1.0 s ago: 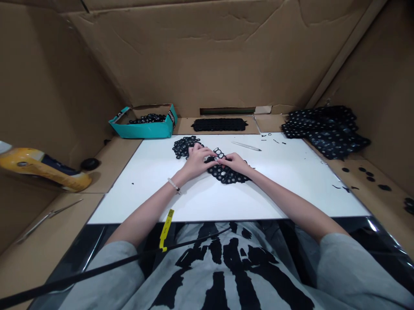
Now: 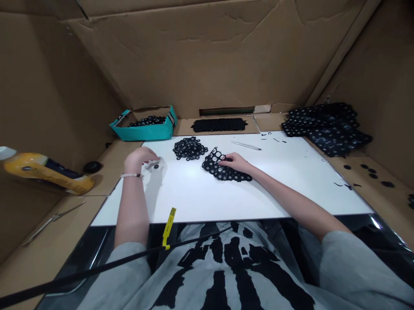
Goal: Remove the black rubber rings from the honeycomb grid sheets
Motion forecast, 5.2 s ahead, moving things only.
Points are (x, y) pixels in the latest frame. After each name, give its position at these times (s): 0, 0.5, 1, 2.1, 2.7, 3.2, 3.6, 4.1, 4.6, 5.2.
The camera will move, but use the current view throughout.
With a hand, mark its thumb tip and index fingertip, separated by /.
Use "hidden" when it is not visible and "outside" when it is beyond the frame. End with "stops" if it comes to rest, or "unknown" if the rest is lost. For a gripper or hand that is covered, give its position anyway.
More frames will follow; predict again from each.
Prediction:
small black rubber ring: (156, 166) (169, 148) hidden hidden hidden hidden hidden hidden hidden hidden
small black rubber ring: hidden hidden hidden hidden hidden hidden hidden (170, 176) (170, 176) (180, 148)
left hand: (160, 161)/(156, 158) (173, 151)/(171, 147) (195, 143)/(196, 140) (185, 141)/(184, 138) (220, 163)/(217, 159) (211, 155)/(212, 155) (190, 143)/(188, 136) (211, 154)/(211, 155) (175, 142)/(174, 138) (182, 150)/(179, 150)
right hand: (218, 163)/(222, 166) (218, 163)/(222, 166) (224, 160)/(220, 160) (221, 160)/(227, 163) (223, 162)/(220, 158) (220, 163)/(221, 160) (219, 162)/(223, 160) (219, 163)/(222, 164) stops

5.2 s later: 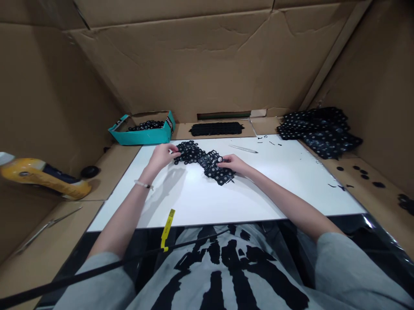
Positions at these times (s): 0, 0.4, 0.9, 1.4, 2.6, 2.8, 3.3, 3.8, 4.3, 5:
black rubber honeycomb sheet: (217, 169) (219, 170) (214, 166) (216, 165) (214, 165) (213, 162) (210, 165) (212, 162) (209, 164) (213, 162)
left hand: (180, 154)/(177, 154) (217, 161)/(215, 160) (207, 154)/(208, 155) (181, 145)/(181, 143) (216, 166)/(214, 161) (215, 164)/(214, 162) (182, 147)/(182, 146) (215, 168)/(214, 164) (182, 146)/(184, 146) (215, 169)/(213, 164)

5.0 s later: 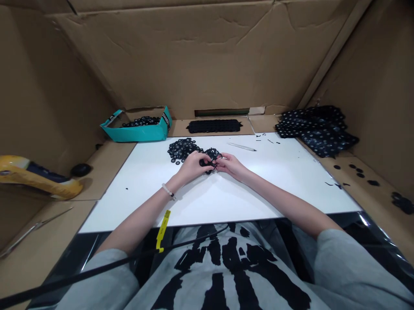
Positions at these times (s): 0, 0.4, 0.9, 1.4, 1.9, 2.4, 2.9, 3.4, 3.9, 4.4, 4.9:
left hand: (213, 168)/(211, 163) (213, 166)/(213, 162) (207, 157)/(208, 152) (191, 147)/(191, 143) (214, 164)/(211, 159) (205, 154)/(205, 155) (200, 153)/(199, 150) (213, 163)/(213, 163) (185, 147)/(186, 145) (209, 161)/(209, 161) (178, 141)/(180, 140)
right hand: (214, 161)/(218, 159) (214, 164)/(219, 161) (212, 164)/(217, 160) (216, 165)/(217, 159) (213, 164)/(217, 162) (212, 165)/(214, 163) (214, 165)/(218, 160) (215, 165)/(214, 160) (221, 166)/(217, 158) stops

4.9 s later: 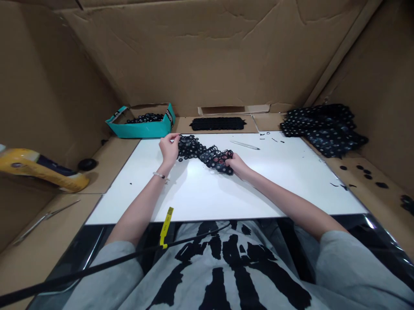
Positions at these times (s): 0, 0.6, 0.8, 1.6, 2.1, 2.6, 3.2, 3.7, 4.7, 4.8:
left hand: (181, 138)/(184, 137) (218, 163)/(217, 163) (217, 163)/(217, 162) (215, 161)/(213, 159) (196, 144)/(196, 142) (216, 163)/(215, 161) (211, 163)/(215, 163) (217, 164)/(217, 165) stops
right hand: (225, 165)/(223, 160) (219, 162)/(221, 159) (215, 160)/(217, 161) (219, 162)/(220, 157) (224, 163)/(222, 156) (216, 162)/(219, 156) stops

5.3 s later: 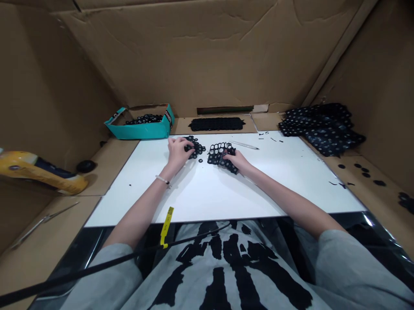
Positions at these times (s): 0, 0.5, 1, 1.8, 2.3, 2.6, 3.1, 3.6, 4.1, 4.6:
left hand: (194, 149)/(194, 147) (200, 161)/(202, 160) (198, 150)/(200, 147) (208, 154)/(208, 155) (217, 162)/(215, 163) (215, 160)/(215, 161) (187, 144)/(188, 140) (217, 162)/(216, 158) (188, 144)/(191, 143) (214, 159)/(213, 158)

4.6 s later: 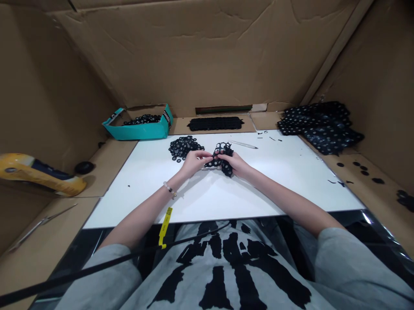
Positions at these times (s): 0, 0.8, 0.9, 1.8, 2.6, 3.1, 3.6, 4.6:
black rubber honeycomb sheet: (221, 159) (222, 158) (222, 157) (228, 150) (221, 152) (220, 153) (220, 152) (220, 149)
left hand: (213, 159)/(212, 158) (213, 159)/(212, 158) (213, 160)/(213, 159) (180, 141)/(182, 138) (213, 159)/(211, 157) (178, 140)/(176, 139) (216, 162)/(213, 157) (184, 140)/(183, 136)
right hand: (217, 156)/(215, 155) (215, 160)/(217, 157) (215, 161)/(215, 158) (222, 152)/(226, 151) (217, 156)/(219, 153) (216, 158)/(221, 156) (216, 157)/(220, 155) (220, 156)/(221, 151)

